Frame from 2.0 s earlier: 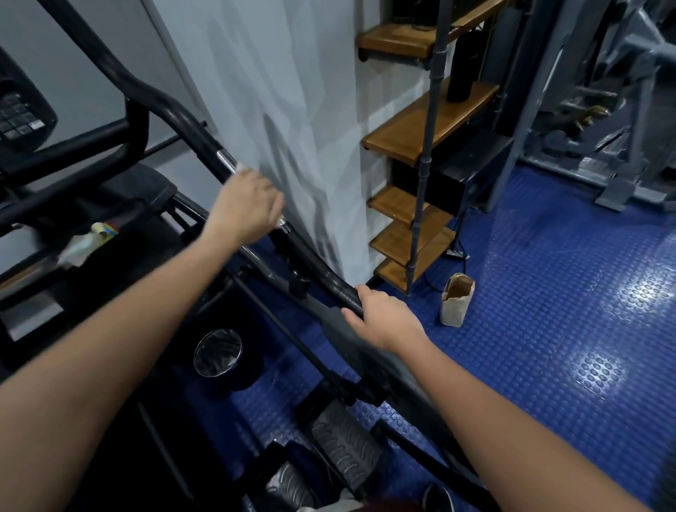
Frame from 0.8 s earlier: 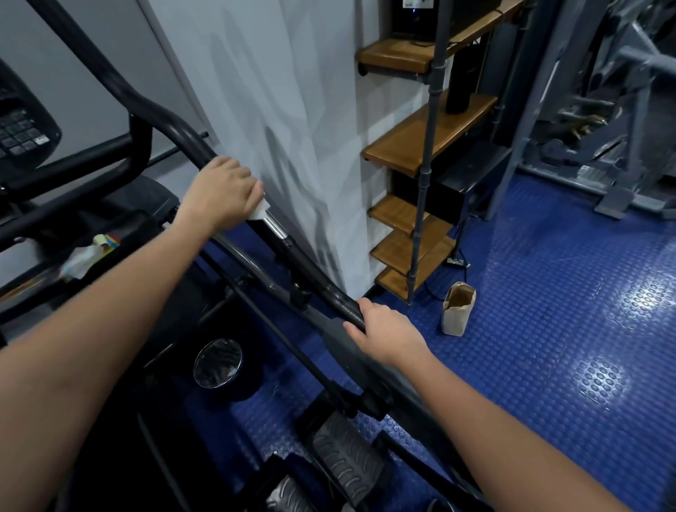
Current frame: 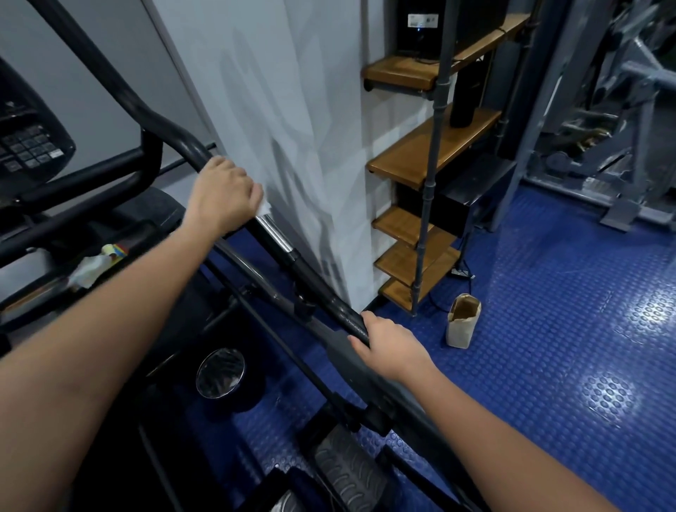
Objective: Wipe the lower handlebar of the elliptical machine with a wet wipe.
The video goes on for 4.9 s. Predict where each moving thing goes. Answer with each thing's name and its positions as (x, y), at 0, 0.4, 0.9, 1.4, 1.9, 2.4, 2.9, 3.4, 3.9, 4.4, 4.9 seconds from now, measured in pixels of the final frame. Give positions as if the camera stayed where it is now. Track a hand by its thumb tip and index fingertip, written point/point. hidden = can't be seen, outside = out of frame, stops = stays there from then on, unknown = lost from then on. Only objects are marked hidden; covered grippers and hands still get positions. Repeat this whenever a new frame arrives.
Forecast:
white wet wipe: (261, 208) (302, 279) (328, 293) (345, 311) (366, 326) (357, 321) (340, 305) (376, 333) (368, 332) (347, 316) (356, 323)
left hand: (252, 178)/(234, 200) (304, 259)/(297, 256) (329, 264)/(309, 278) (345, 284)/(331, 296) (360, 317)/(339, 291) (362, 321)/(335, 330) (338, 300)/(337, 307) (364, 312)/(375, 323) (378, 325)/(374, 339) (363, 310)/(360, 325) (365, 311)/(359, 326)
right hand: (350, 335)/(364, 329) (351, 334)/(365, 330) (351, 336)/(368, 335) (384, 368)/(400, 359) (404, 384)/(429, 386) (421, 402)/(439, 390) (441, 416)/(461, 410) (436, 414)/(456, 411) (436, 416)/(453, 409) (460, 439)/(472, 434) (486, 506)/(485, 435)

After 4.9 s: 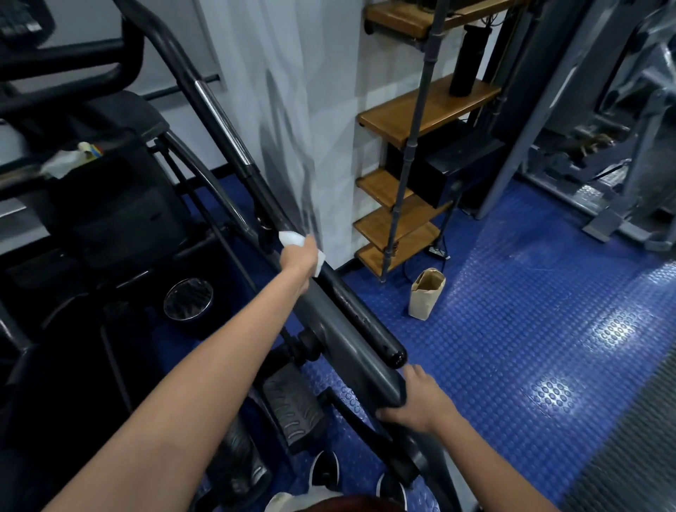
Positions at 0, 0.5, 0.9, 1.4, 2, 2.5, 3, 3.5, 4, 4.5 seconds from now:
white wet wipe: (301, 246) (328, 277) (291, 235) (297, 239) (332, 248) (307, 244) (366, 312) (361, 304) (303, 233) (328, 265)
left hand: (310, 235)/(305, 251) (339, 269)/(319, 282) (306, 231)/(290, 246) (311, 239)/(288, 247) (336, 255)/(311, 236) (301, 227)/(303, 236) (364, 290)/(353, 305) (359, 289)/(346, 304) (300, 223)/(295, 235) (390, 318)/(374, 332)

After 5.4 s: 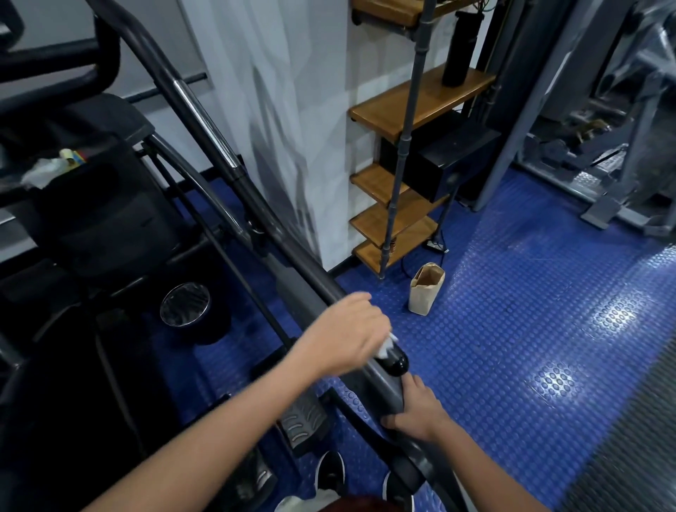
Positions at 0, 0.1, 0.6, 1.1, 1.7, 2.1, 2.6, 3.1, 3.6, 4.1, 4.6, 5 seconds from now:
white wet wipe: (384, 345) (346, 299) (330, 279) (315, 261) (394, 342) (313, 254) (379, 327) (356, 302) (335, 280) (335, 302) (377, 342) (313, 278)
left hand: (384, 320)/(372, 337) (345, 284)/(333, 298) (360, 290)/(351, 316) (303, 251)/(307, 265) (386, 335)/(385, 341) (307, 237)/(300, 259) (369, 324)/(375, 324) (317, 254)/(316, 267) (332, 287)/(318, 258) (337, 289)/(363, 301) (379, 326)/(410, 352) (323, 267)/(324, 279)

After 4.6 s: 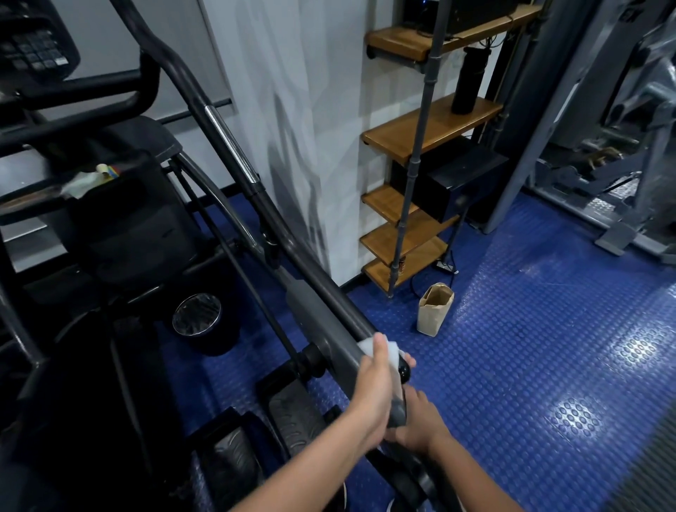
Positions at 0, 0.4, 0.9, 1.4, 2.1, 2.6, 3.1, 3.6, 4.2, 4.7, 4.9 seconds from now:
white wet wipe: (380, 350) (321, 287) (384, 349) (355, 304) (379, 342) (379, 342) (335, 283) (332, 289) (336, 300) (298, 252) (314, 273)
left hand: (382, 335)/(412, 362) (331, 277)/(332, 289) (383, 360)/(391, 328) (358, 273)/(335, 300) (377, 315)/(365, 331) (373, 340)/(380, 325) (326, 267)/(325, 270) (325, 279)/(323, 258) (344, 291)/(354, 313) (296, 239)/(297, 262) (307, 261)/(324, 283)
right hand: (380, 430)/(397, 392) (382, 431)/(403, 381) (381, 431)/(399, 386) (382, 431)/(399, 383) (381, 432)/(398, 384) (380, 432)/(396, 387) (381, 431)/(399, 380) stops

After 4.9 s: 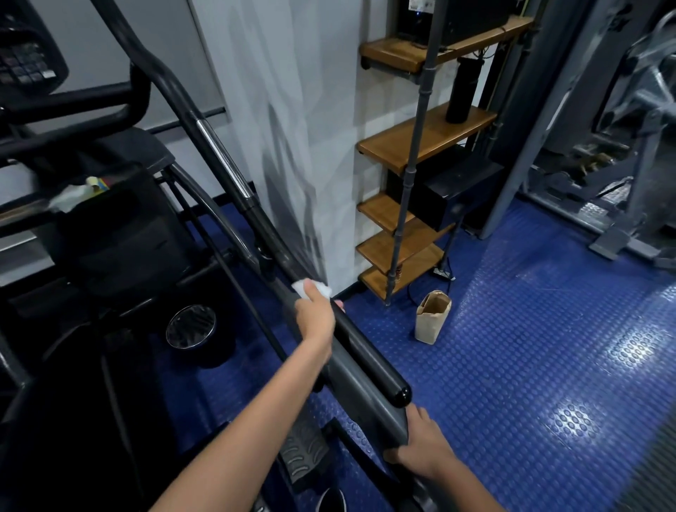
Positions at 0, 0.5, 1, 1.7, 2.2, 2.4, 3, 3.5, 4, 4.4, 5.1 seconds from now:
white wet wipe: (311, 289) (355, 339) (312, 293) (286, 264) (330, 312) (322, 278) (401, 399) (311, 283) (372, 361) (362, 333) (392, 374)
left hand: (304, 278)/(321, 298) (347, 317)/(358, 334) (317, 285)/(318, 303) (293, 255)/(287, 275) (346, 312)/(315, 312) (330, 286)/(300, 270) (412, 370)/(396, 381) (344, 293)/(337, 317) (379, 340)/(371, 350) (405, 355)/(387, 379) (417, 401)/(411, 389)

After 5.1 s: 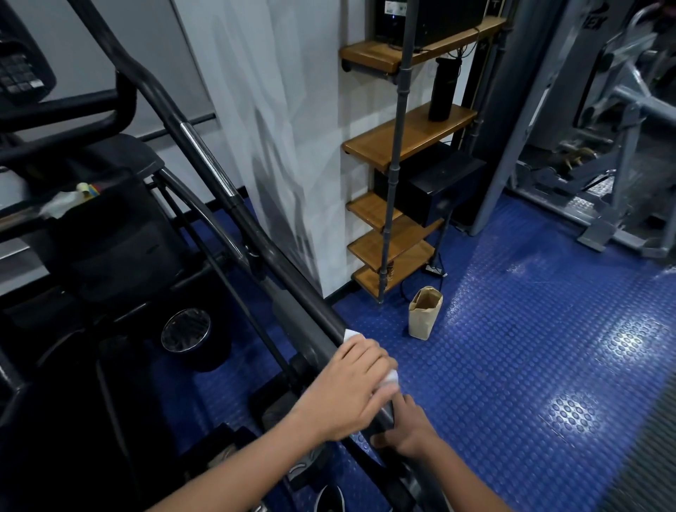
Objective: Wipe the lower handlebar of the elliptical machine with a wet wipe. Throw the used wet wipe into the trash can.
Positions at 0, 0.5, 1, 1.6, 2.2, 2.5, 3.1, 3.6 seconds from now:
white wet wipe: (372, 358) (347, 312) (250, 257) (13, 329) outside outside (61, 290) (157, 316)
left hand: (394, 381)/(390, 372) (349, 307)/(343, 322) (252, 244)/(240, 259) outside outside outside (20, 304)/(33, 299) (127, 331)/(127, 328)
right hand: (369, 440)/(385, 389) (388, 408)/(395, 363) (348, 270)/(328, 254) (69, 338)/(73, 317) outside/(5, 273) outside/(8, 263) (63, 274)/(62, 279) (157, 309)/(160, 311)

